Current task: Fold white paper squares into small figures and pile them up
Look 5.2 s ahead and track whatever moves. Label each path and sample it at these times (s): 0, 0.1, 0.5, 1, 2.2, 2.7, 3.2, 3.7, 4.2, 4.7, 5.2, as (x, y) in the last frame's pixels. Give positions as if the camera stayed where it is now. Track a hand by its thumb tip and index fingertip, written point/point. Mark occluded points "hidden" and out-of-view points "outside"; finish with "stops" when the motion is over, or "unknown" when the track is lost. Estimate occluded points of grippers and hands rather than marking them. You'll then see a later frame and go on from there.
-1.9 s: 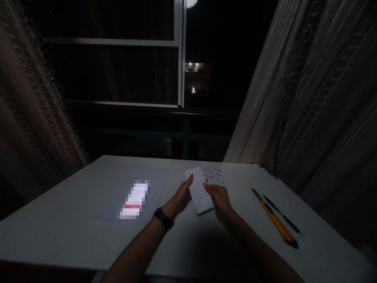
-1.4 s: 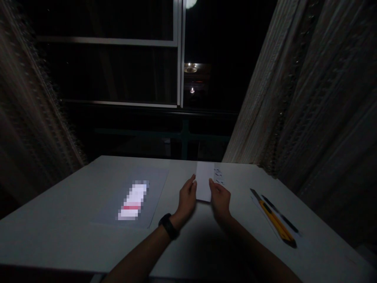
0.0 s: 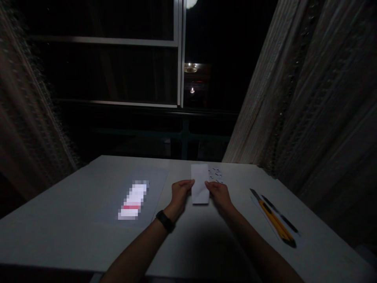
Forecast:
folded white paper: (200, 184) (201, 184) (201, 189) (196, 193) (199, 186) (200, 183) (197, 178) (190, 182) (190, 185) (188, 185) (185, 185)
left hand: (195, 181)/(195, 182) (195, 182)/(196, 183) (196, 182)/(200, 186) (200, 184)/(208, 182) (200, 186)/(204, 182) (199, 185)/(197, 177) (199, 183)/(200, 176) (197, 182)/(194, 176) (190, 182)/(189, 179) (184, 180)/(186, 177) (182, 179)/(183, 177)
right hand: (206, 183)/(203, 188) (207, 182)/(205, 187) (207, 184)/(206, 190) (203, 188)/(201, 191) (207, 183)/(204, 187) (205, 187)/(202, 186) (203, 191)/(199, 188) (200, 195)/(194, 190) (196, 197)/(192, 193) (195, 197)/(192, 196) (196, 197)/(194, 199)

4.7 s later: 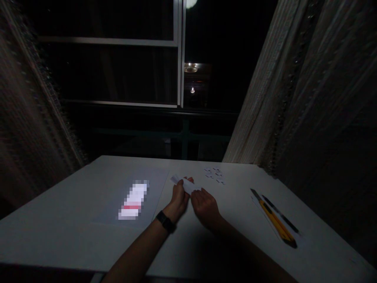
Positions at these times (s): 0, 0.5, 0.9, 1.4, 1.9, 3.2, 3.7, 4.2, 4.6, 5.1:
folded white paper: (187, 186) (185, 186) (177, 183) (189, 181) (186, 179) (197, 183) (195, 188) (201, 187) (202, 190) (196, 190)
left hand: (184, 180)/(186, 178) (181, 180)/(183, 177) (174, 176)/(175, 173) (187, 176)/(191, 171) (185, 173)/(187, 168) (192, 180)/(192, 179) (193, 183)/(193, 180) (191, 177)/(197, 182) (195, 182)/(195, 182) (191, 179)/(191, 173)
right hand: (194, 198)/(191, 196) (196, 198)/(193, 200) (202, 197)/(200, 200) (194, 196)/(195, 185) (196, 196)/(198, 185) (204, 186)/(201, 188) (205, 186)/(200, 185) (208, 188)/(204, 187) (206, 184)/(205, 187) (200, 189)/(199, 195)

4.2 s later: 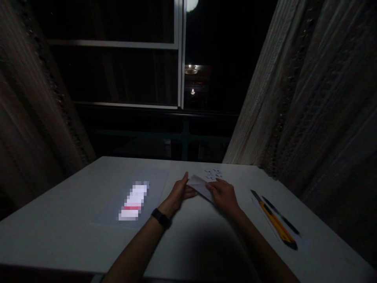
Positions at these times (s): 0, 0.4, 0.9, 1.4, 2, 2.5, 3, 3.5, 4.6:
folded white paper: (201, 187) (202, 190) (196, 190) (199, 186) (198, 187) (198, 189) (199, 199) stops
left hand: (191, 177)/(197, 182) (195, 182)/(195, 182) (191, 179)/(191, 173) (192, 181)/(192, 175) (195, 182)/(194, 176) (195, 183)/(195, 179) (199, 190)/(201, 187) stops
right hand: (207, 187)/(204, 187) (206, 184)/(205, 187) (200, 189)/(199, 195) (202, 187)/(202, 192) (203, 189)/(203, 186) (203, 189)/(203, 183) (205, 187)/(205, 189) (205, 186)/(206, 191) (207, 185)/(208, 187)

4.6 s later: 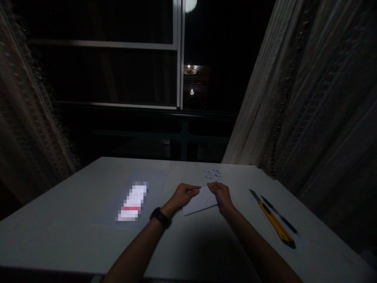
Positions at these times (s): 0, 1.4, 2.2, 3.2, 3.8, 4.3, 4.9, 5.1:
folded white paper: (200, 200) (198, 205) (191, 208) (191, 207) (188, 207) (186, 209) (184, 209) (182, 209)
left hand: (199, 192)/(202, 189) (200, 196)/(201, 193) (195, 200)/(196, 200) (195, 198)/(196, 199) (193, 199)/(194, 199) stops
right hand: (207, 185)/(208, 187) (204, 194)/(204, 194) (199, 207)/(200, 207) (206, 204)/(207, 204) (198, 210)/(198, 209) (194, 211)/(196, 208) (187, 215)/(196, 215) (184, 215)/(190, 215)

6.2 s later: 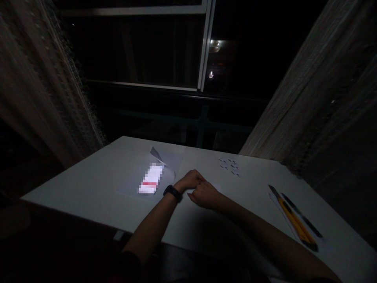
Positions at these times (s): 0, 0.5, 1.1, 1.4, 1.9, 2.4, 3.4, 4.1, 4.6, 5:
folded white paper: (191, 192) (190, 192) (195, 192) (194, 192) (198, 192) (199, 192) (204, 191) (205, 190) (208, 188) (208, 186)
left hand: (200, 185)/(207, 184) (200, 185)/(207, 184) (206, 185)/(207, 184) (203, 185)/(207, 184) (206, 185)/(207, 184) (206, 185)/(207, 184) (207, 185)/(208, 184) (207, 185)/(208, 184) (208, 179)/(208, 178) (208, 179)/(208, 178)
right hand: (189, 196)/(194, 195) (190, 196)/(195, 196) (202, 195)/(204, 198) (194, 198)/(200, 197) (206, 198)/(210, 200) (208, 198)/(211, 200) (225, 203)/(225, 203) (226, 200)/(226, 202) (218, 190)/(221, 193) (212, 193)/(215, 195)

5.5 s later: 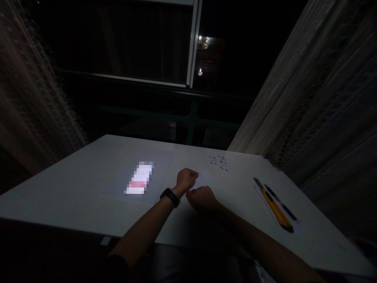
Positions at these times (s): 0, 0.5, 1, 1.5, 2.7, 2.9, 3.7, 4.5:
folded white paper: (199, 182) (200, 171) (203, 174) (202, 176) (200, 179) (199, 181) (207, 181) (207, 173)
left hand: (197, 175)/(198, 175) (197, 166)/(196, 163) (198, 167)/(198, 164) (197, 170)/(198, 168) (198, 173)/(199, 171) (200, 174)/(201, 172) (205, 176)/(206, 173) (206, 167)/(213, 173)
right hand: (190, 196)/(191, 199) (213, 170)/(219, 164) (213, 175)/(216, 168) (216, 179)/(216, 169) (216, 181)/(215, 174) (216, 173)/(213, 170) (218, 169)/(218, 175) (223, 167)/(223, 158)

